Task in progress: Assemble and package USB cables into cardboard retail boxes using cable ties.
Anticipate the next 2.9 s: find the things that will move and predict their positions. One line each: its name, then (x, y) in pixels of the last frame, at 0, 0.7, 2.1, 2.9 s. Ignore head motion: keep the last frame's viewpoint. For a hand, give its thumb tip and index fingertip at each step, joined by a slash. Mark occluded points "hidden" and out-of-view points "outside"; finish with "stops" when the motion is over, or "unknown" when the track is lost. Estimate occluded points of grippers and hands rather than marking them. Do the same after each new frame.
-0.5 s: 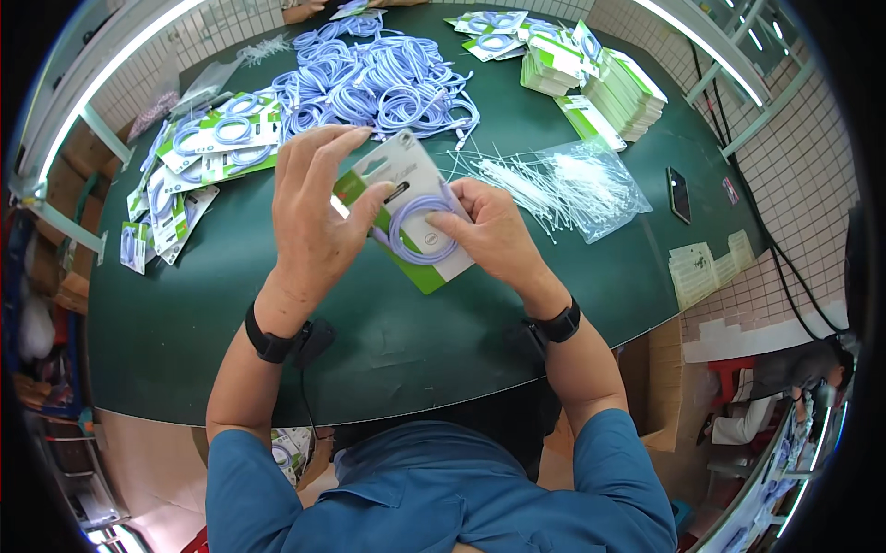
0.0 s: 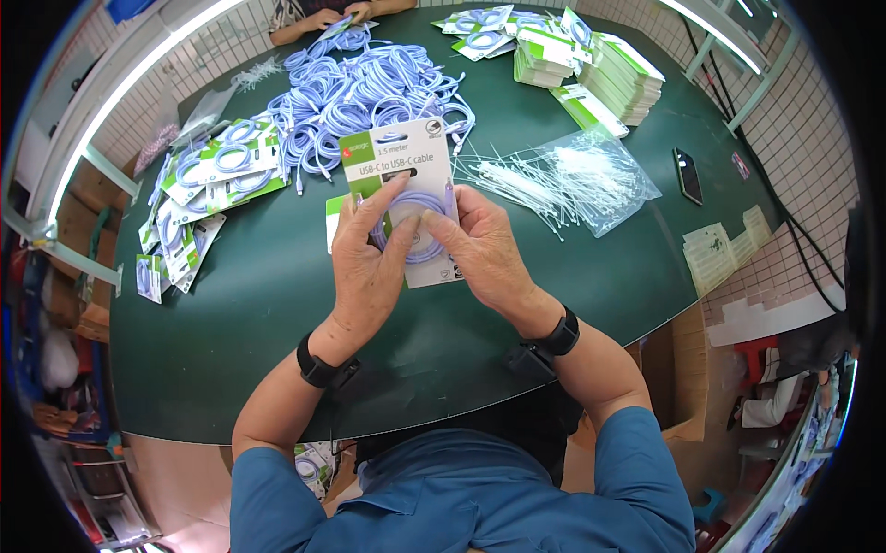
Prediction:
green and white cardboard retail card: (404, 200) (399, 206) (412, 223) (403, 199)
left hand: (414, 223)/(403, 182) (405, 220)/(402, 192) (410, 220)/(414, 202) (382, 197)/(385, 179)

